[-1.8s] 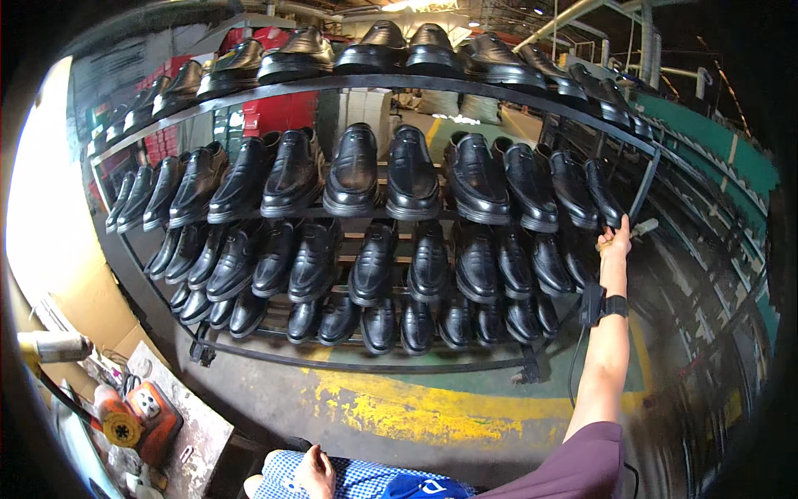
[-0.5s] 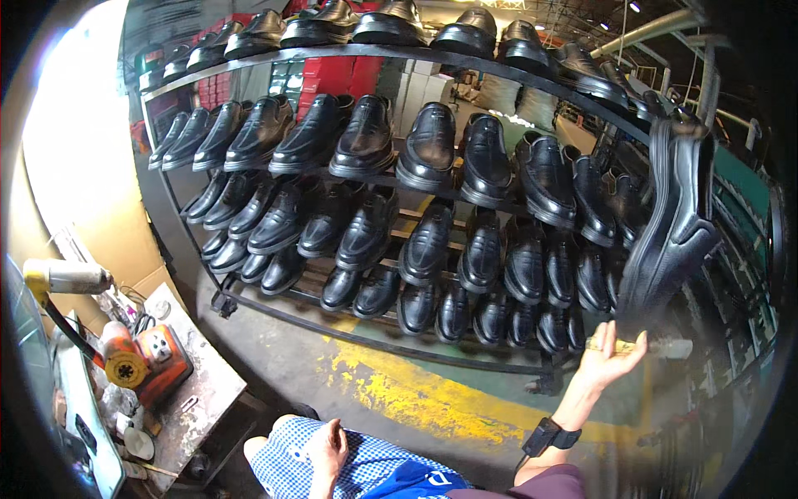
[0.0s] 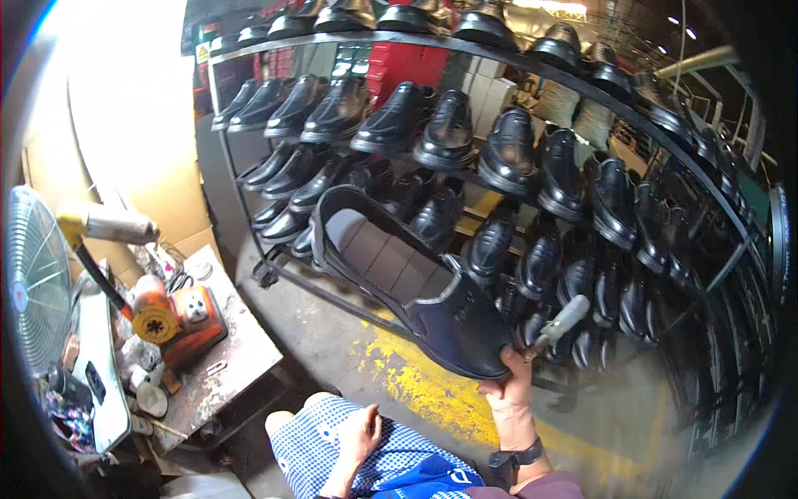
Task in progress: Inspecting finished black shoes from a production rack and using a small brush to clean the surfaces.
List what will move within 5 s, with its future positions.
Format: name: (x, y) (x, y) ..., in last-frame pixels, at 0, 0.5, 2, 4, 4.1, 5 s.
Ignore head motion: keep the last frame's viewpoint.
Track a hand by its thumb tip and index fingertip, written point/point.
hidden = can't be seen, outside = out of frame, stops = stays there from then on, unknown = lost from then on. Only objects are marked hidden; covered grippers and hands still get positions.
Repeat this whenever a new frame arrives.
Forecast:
small brush: (556, 327) (645, 356) (687, 322) (334, 203) (327, 197) (295, 141)
black leather shoe: (411, 284) (567, 227) (706, 268) hidden hidden hidden
black leather shoe: (266, 166) (266, 166) (266, 166) (266, 166) (266, 166) (286, 136)
left hand: (378, 417)/(376, 407) (381, 416)/(379, 407) (383, 416)/(381, 406) (312, 430)/(314, 426) (313, 431)/(315, 426) (309, 402)/(311, 399)
right hand: (509, 348)/(504, 324) (604, 350)/(585, 344) (669, 306)/(668, 301) (331, 237)/(332, 235) (326, 229)/(328, 226) (291, 154)/(306, 142)

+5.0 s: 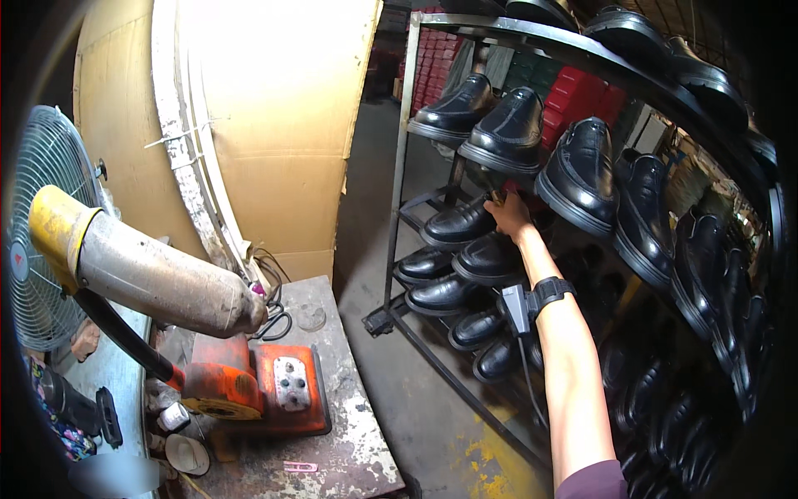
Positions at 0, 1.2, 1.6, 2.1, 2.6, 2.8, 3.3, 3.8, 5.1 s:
small brush: (489, 187) outside outside outside outside outside (558, 346) (492, 304) (504, 266)
black leather shoe: (484, 178) outside outside outside outside (472, 483) (491, 289) (447, 253) (456, 218)
black leather shoe: (459, 223) (459, 223) (459, 223) (459, 223) (459, 223) (459, 223) hidden hidden (497, 243)
right hand: (481, 205)/(500, 193) outside outside outside outside outside (506, 353)/(515, 360) (444, 303)/(456, 313) (468, 248)/(462, 269)

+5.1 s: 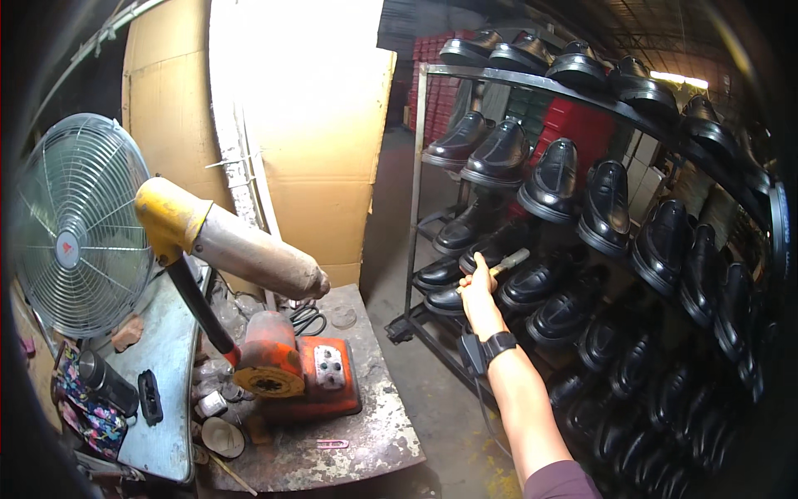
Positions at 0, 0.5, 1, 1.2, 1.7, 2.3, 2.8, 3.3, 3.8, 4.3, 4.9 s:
small brush: (505, 264) (512, 404) outside outside outside (549, 489) (537, 328) (491, 256) (513, 272) (553, 298) (557, 343)
black leather shoe: (499, 246) (478, 370) (467, 496) outside outside (503, 471) (499, 304) (482, 249) (499, 259) stops
black leather shoe: (539, 279) (539, 279) (539, 279) (539, 279) (539, 279) (539, 279) (539, 279) (539, 279) (539, 279) (539, 281) (513, 308)
left hand: outside outside outside/(453, 498) outside outside outside outside outside outside stops
right hand: (475, 251)/(471, 269) (476, 427)/(483, 438) outside outside outside outside/(515, 498) (494, 346)/(506, 346) (476, 264)/(499, 269) (499, 281)/(536, 284) (511, 293)/(530, 300) (514, 362)/(532, 342)

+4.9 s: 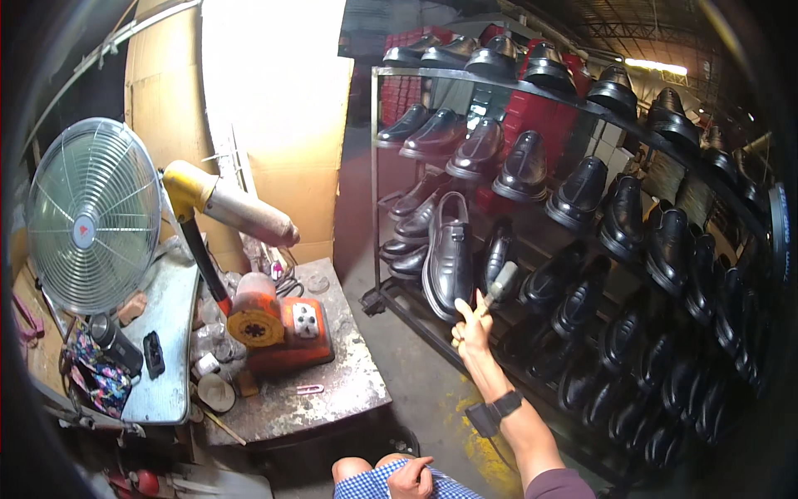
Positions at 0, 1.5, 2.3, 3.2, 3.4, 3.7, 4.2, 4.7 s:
small brush: (496, 288) (513, 408) (479, 242) (529, 357) (538, 390) (554, 408) (534, 417) (514, 425)
black leather shoe: (449, 256) (442, 385) (467, 228) stops
black leather shoe: (496, 252) (496, 252) (496, 252) (494, 313) (484, 358) (483, 367) (493, 381) (429, 429)
left hand: (427, 469)/(430, 462) (403, 446)/(389, 423) (412, 453)/(412, 441) (413, 457)/(416, 449) (415, 455)/(418, 448) (416, 457)/(419, 449) (416, 458)/(419, 449) (421, 429)/(370, 403)
right hand: (456, 303)/(476, 290) (483, 442)/(478, 419) (455, 245)/(453, 262) (498, 364)/(495, 371) (502, 420)/(499, 398) (503, 440)/(511, 410) (525, 434)/(506, 436) (502, 462)/(476, 450)

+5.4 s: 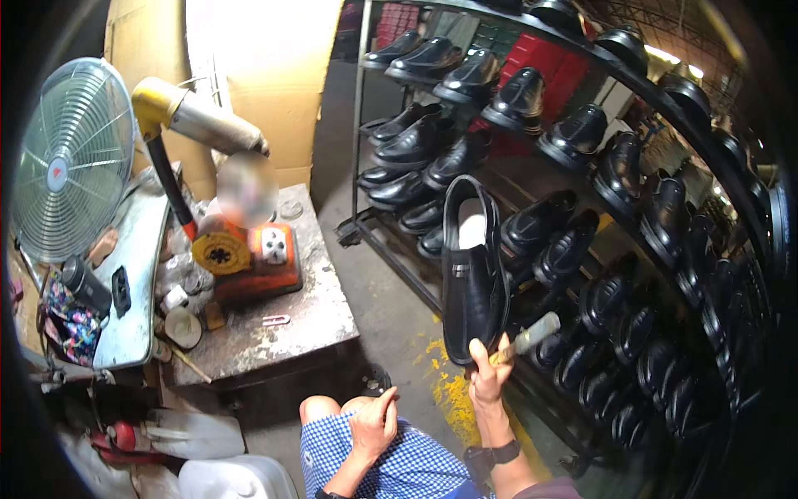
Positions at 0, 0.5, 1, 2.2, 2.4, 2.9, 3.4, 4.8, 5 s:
small brush: (529, 338) (494, 195) (533, 230) (441, 454) (437, 450) (561, 355) (534, 241) (475, 432) (448, 442)
black leather shoe: (473, 271) (481, 186) stops
black leather shoe: (539, 221) (539, 221) (532, 221) (360, 381) (365, 381) (506, 290) (522, 217) stops
black leather shoe: (566, 248) (566, 248) (566, 248) (566, 248) (566, 248) (566, 248) (566, 248) (402, 374) (392, 377)
left hand: (389, 401)/(390, 389) (381, 403)/(385, 393) (383, 402)/(387, 393) (380, 418)/(378, 409) (379, 411)/(377, 408) (407, 411)/(409, 400) (406, 415)/(406, 410) (406, 412)/(386, 392) (392, 410)/(383, 405)
right hand: (471, 343)/(486, 321) (471, 206)/(493, 210) (515, 232)/(535, 246) (436, 439)/(453, 390) (429, 441)/(449, 391) (516, 356)/(524, 337) (519, 255)/(535, 250) (466, 438)/(485, 385) (450, 443)/(471, 389)

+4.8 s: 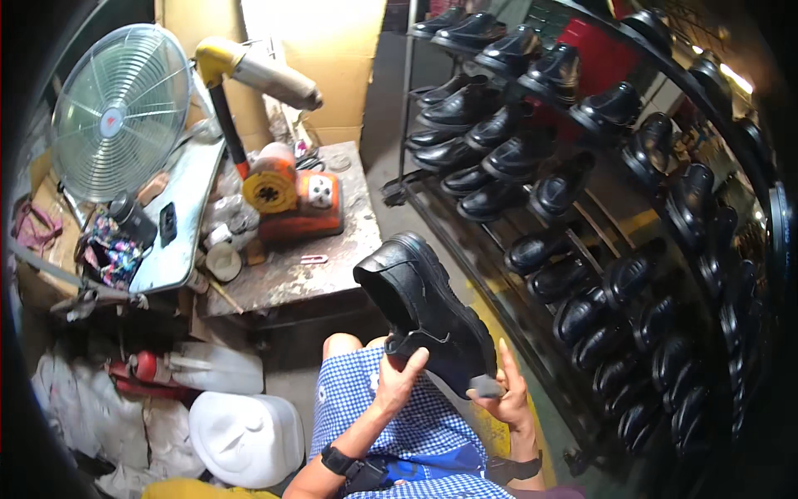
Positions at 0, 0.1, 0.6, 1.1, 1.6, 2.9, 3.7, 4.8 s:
small brush: (487, 388) (459, 394) (552, 350) (626, 286) (637, 319) (556, 365) (499, 403) (432, 203)
black leather shoe: (426, 314) (416, 315) (497, 297) (599, 242) (595, 220) stops
black leather shoe: (633, 273) (633, 273) (633, 273) (633, 273) (635, 272) (480, 311) (441, 319) (391, 161)
left hand: (424, 354)/(408, 333) (411, 350)/(403, 345) (429, 352)/(428, 323) (437, 366)/(441, 356) (436, 366)/(440, 358) (426, 359)/(398, 320) (425, 359)/(417, 353) (421, 358)/(424, 349)
right hand: (477, 394)/(504, 340) (461, 396)/(490, 342) (510, 374)/(513, 341) (596, 275)/(607, 273) (619, 304)/(626, 311) (511, 390)/(521, 341) (476, 389)/(506, 346) (433, 216)/(451, 177)

